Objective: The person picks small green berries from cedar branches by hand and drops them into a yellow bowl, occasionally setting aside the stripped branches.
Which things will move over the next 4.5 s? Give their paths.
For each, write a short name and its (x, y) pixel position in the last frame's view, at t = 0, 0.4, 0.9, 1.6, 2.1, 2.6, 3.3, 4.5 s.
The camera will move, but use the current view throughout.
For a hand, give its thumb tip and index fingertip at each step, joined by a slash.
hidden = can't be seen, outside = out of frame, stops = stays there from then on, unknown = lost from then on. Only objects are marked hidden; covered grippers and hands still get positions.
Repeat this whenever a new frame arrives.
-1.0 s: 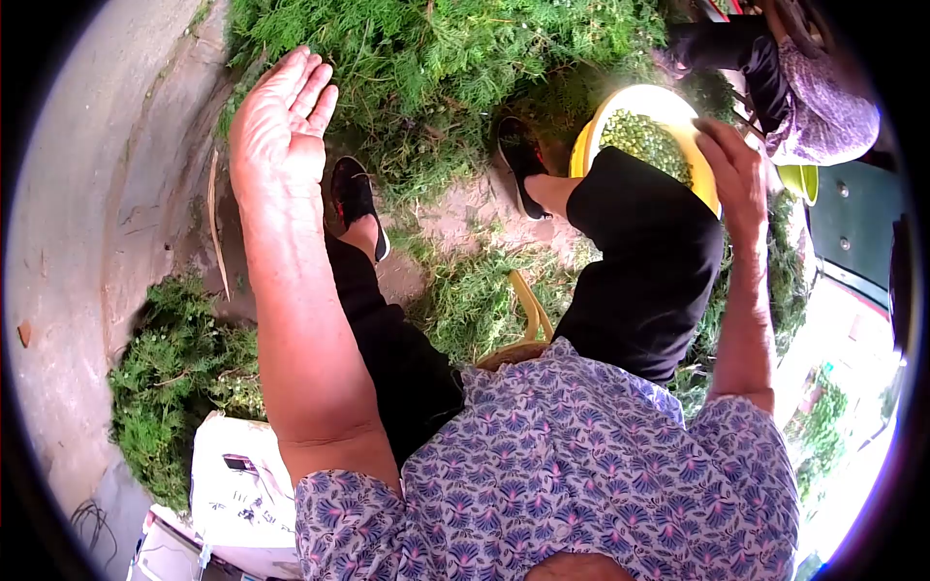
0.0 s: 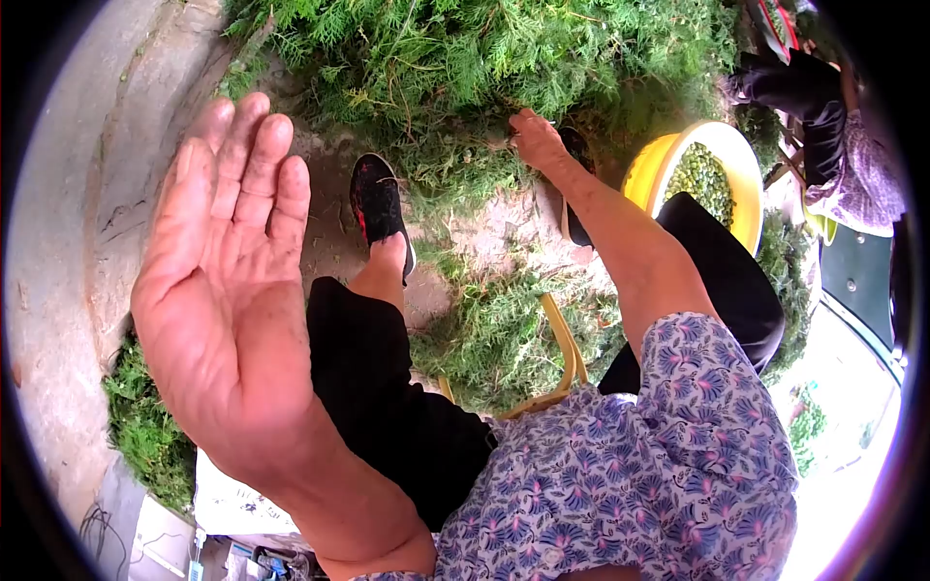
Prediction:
cedar branch with green berries and a curved stem: (509, 142) (554, 111) (650, 107) (810, 152) hidden (663, 22) outside outside
left hand: (177, 169)/(219, 121) (186, 134)/(223, 101) (242, 83)/(271, 64) (387, 8)/outside outside/(593, 0) outside/(496, 19) outside outside
right hand: (515, 139)/(507, 120) (542, 101)/(538, 93) (656, 44)/(649, 44) unknown

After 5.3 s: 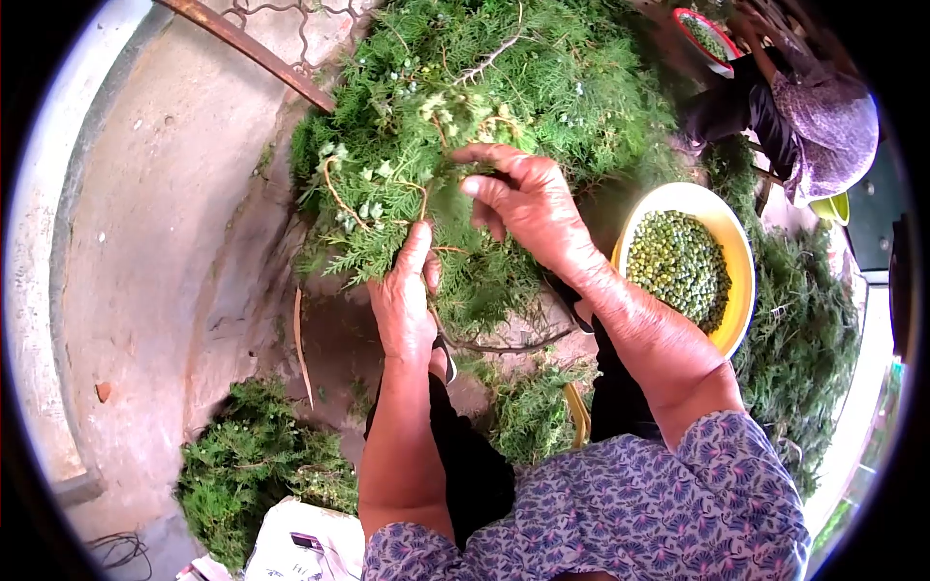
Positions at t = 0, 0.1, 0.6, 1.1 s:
cedar branch with green berries and a curved stem: (424, 208) (440, 208) (466, 214) (489, 228)
left hand: (420, 223)/(428, 239) (433, 227)/(436, 237) (456, 233)/(464, 243) (489, 246)/(475, 254)
right hand: (466, 186)/(456, 166) (463, 194)/(454, 175) (516, 146)/(510, 142) (485, 187)/(482, 181)

